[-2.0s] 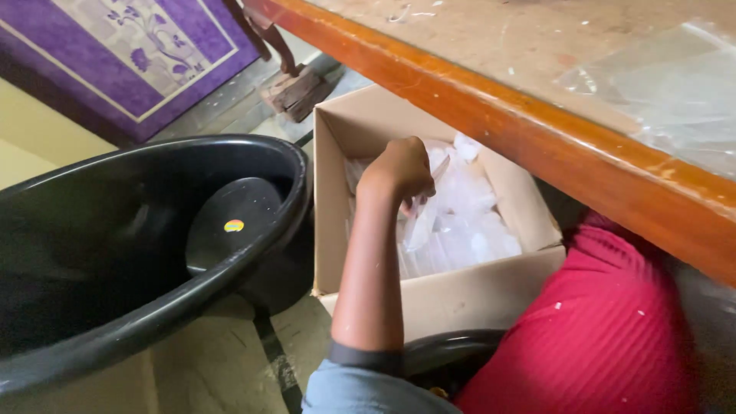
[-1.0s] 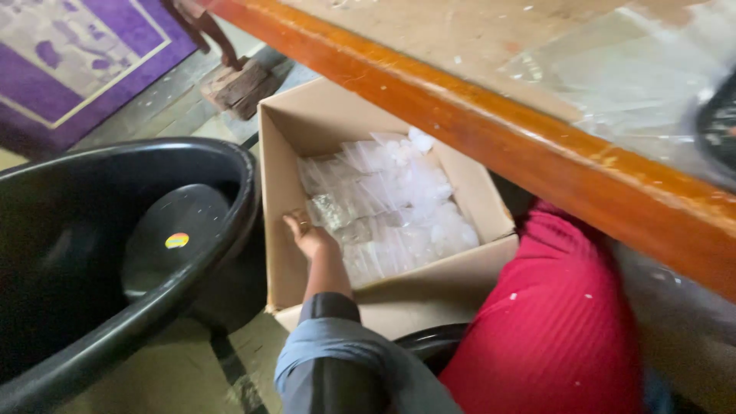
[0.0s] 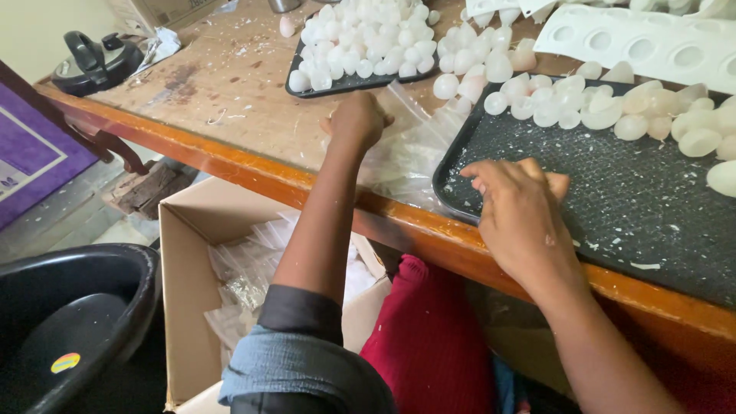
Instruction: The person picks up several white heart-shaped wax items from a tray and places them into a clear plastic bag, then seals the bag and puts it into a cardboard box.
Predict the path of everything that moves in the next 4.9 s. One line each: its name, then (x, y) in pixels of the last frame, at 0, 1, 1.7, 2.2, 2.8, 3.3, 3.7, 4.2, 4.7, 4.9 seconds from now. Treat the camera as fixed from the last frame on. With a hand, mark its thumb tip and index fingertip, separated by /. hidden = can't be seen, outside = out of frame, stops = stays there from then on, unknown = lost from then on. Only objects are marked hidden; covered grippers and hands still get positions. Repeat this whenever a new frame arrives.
clear plastic zip bag: (405, 124) (428, 145) (531, 171) (538, 178) (558, 148) (599, 160) (621, 159) (614, 162) (585, 152) (582, 155)
white wax heart: (723, 178) (723, 178) (723, 178) outside (717, 162) (695, 167) (705, 174) (694, 175) hidden hidden
white wax heart: hidden hidden hidden hidden outside outside outside outside (640, 168) (654, 163)
left hand: (390, 126)/(373, 120) (490, 144)/(480, 141) (567, 180)/(575, 160) (582, 216)/(606, 208) (623, 200)/(621, 131) (607, 197)/(637, 135) (605, 194)/(626, 145) (597, 205)/(633, 144) (599, 211)/(649, 148) (598, 204)/(648, 146)
right hand: (490, 190)/(467, 170) (500, 172)/(506, 174) outside outside (645, 193)/(656, 155) outside outside outside (646, 187)/(646, 167) (667, 196)/(657, 177)

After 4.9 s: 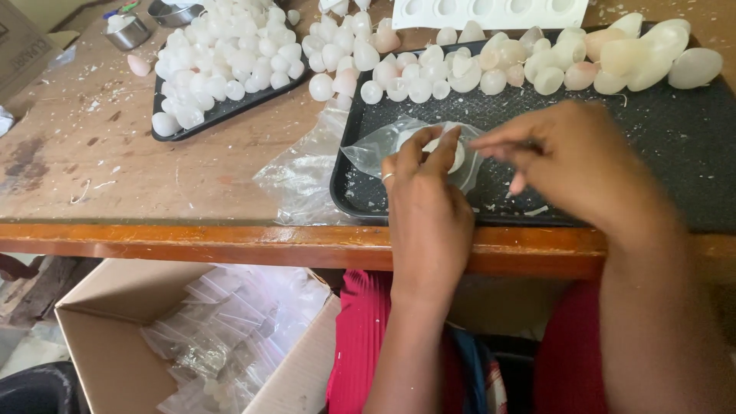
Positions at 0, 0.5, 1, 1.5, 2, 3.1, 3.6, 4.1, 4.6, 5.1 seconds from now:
clear plastic zip bag: (408, 149) (412, 152) (417, 152) (405, 157) (415, 156) (481, 259) (463, 273) (457, 255) (455, 253) (432, 237)
white wax heart: (611, 80) (607, 93) (615, 83) (440, 170) (415, 166) (473, 280) (470, 275) (442, 279) (440, 280) (412, 269)
left hand: (438, 190)/(455, 128) (437, 200)/(451, 132) (434, 191)/(452, 127) (424, 189)/(437, 125) (379, 199)/(402, 141) (409, 237)/(403, 171) (431, 237)/(431, 179) (413, 223)/(401, 169) (410, 219)/(383, 166) (393, 215)/(356, 175)
right hand: (495, 160)/(485, 145) (622, 117)/(634, 62) (594, 120)/(595, 90) (475, 161)/(455, 152) (480, 137)/(469, 137) (556, 224)/(528, 159) (478, 235)/(466, 225) (469, 244)/(467, 223) (463, 228)/(458, 212) (458, 235)/(447, 184)

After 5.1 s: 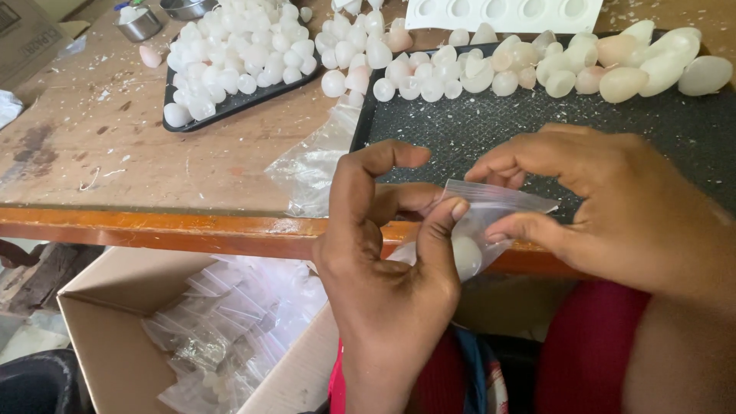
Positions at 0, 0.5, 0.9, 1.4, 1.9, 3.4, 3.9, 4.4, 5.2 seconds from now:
clear plastic zip bag: (477, 228) (474, 232) (473, 230) (475, 233) (442, 234) (239, 335) (225, 367) (231, 386) (231, 386)
clear plastic zip bag: hidden hidden hidden hidden hidden hidden hidden (362, 173) (346, 166)
left hand: (444, 203)/(411, 161) (430, 198)/(398, 154) (428, 194)/(396, 152) (431, 194)/(394, 158) (389, 189)/(341, 168) (220, 321)/(217, 324) (198, 357)/(201, 357) (194, 351)/(188, 342) (319, 155)/(305, 158)
right hand: (498, 228)/(487, 177) (486, 218)/(485, 192) (483, 204)/(485, 190) (496, 201)/(495, 183) (498, 200)/(497, 189) unknown

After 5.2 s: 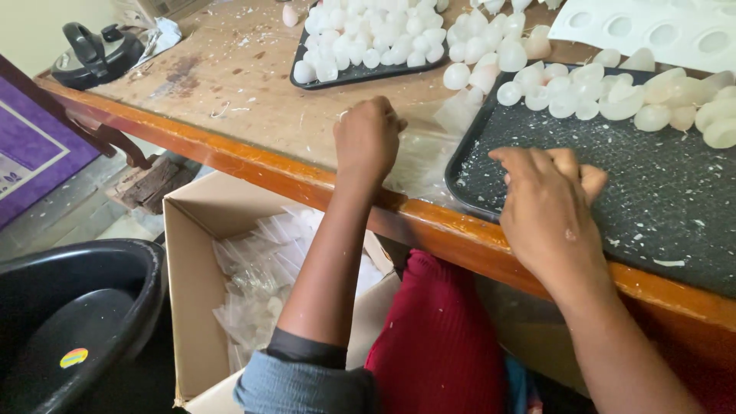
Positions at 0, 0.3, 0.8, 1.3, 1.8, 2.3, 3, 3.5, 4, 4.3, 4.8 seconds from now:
clear plastic zip bag: (423, 144) (454, 126) (490, 163) (481, 183) (500, 145) (521, 140) (492, 126) (490, 146) (487, 143) (491, 143) (477, 137)
small white wax hearts: hidden hidden hidden hidden hidden hidden hidden (641, 104) (618, 104) (621, 116) (535, 157)
left hand: (404, 123)/(389, 123) (444, 111)/(433, 110) (440, 126)/(453, 133) (436, 134)/(458, 117) (523, 144)/(506, 133) (585, 181)/(560, 159) (529, 162)/(537, 121) (504, 180)/(521, 139) (499, 180)/(520, 133) (502, 182)/(522, 128) (513, 179)/(525, 132)
right hand: (513, 181)/(496, 155) (524, 174)/(511, 133) (568, 162)/(542, 164) (544, 172)/(535, 143) (577, 151)/(624, 117) (586, 148)/(603, 131) (557, 169)/(557, 126) (585, 178)/(569, 158) (614, 127)/(601, 82) (613, 142)/(596, 105) (535, 186)/(509, 145)

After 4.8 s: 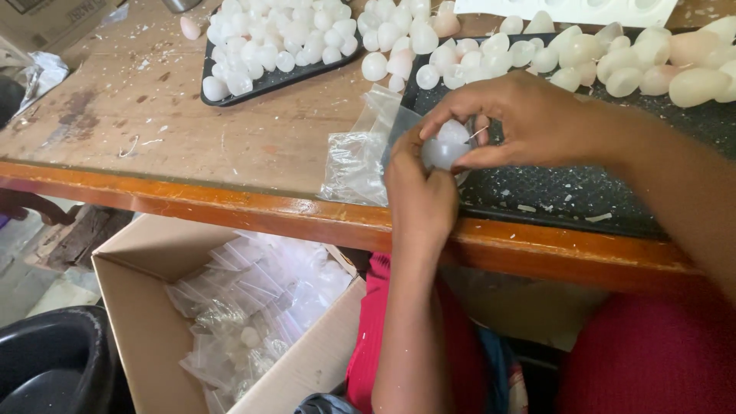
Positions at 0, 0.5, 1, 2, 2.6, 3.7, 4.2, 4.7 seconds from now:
clear plastic zip bag: (397, 129) (423, 137) (433, 142) (425, 140) (513, 183) (486, 176) (499, 197) (470, 186)
small white wax hearts: (446, 146) (437, 155) (433, 166) (423, 154) (512, 233) (459, 235) (464, 241) (444, 238)
small white wax heart: hidden (505, 83) (496, 88) hidden (540, 210) (494, 230) (494, 239) (476, 237)
left hand: (433, 169)/(436, 119) (421, 176)/(423, 115) (417, 182)/(438, 114) (389, 174)/(405, 117) (455, 161)/(420, 108) (413, 145)/(411, 143) (457, 150)/(455, 143) (400, 152)/(405, 160)
right hand: (455, 173)/(422, 136) (480, 89)/(470, 79) (492, 102)/(493, 82) (477, 112)/(470, 115) (528, 87)/(527, 78) (510, 89)/(501, 60) (490, 154)/(484, 144) (491, 131)/(493, 121)

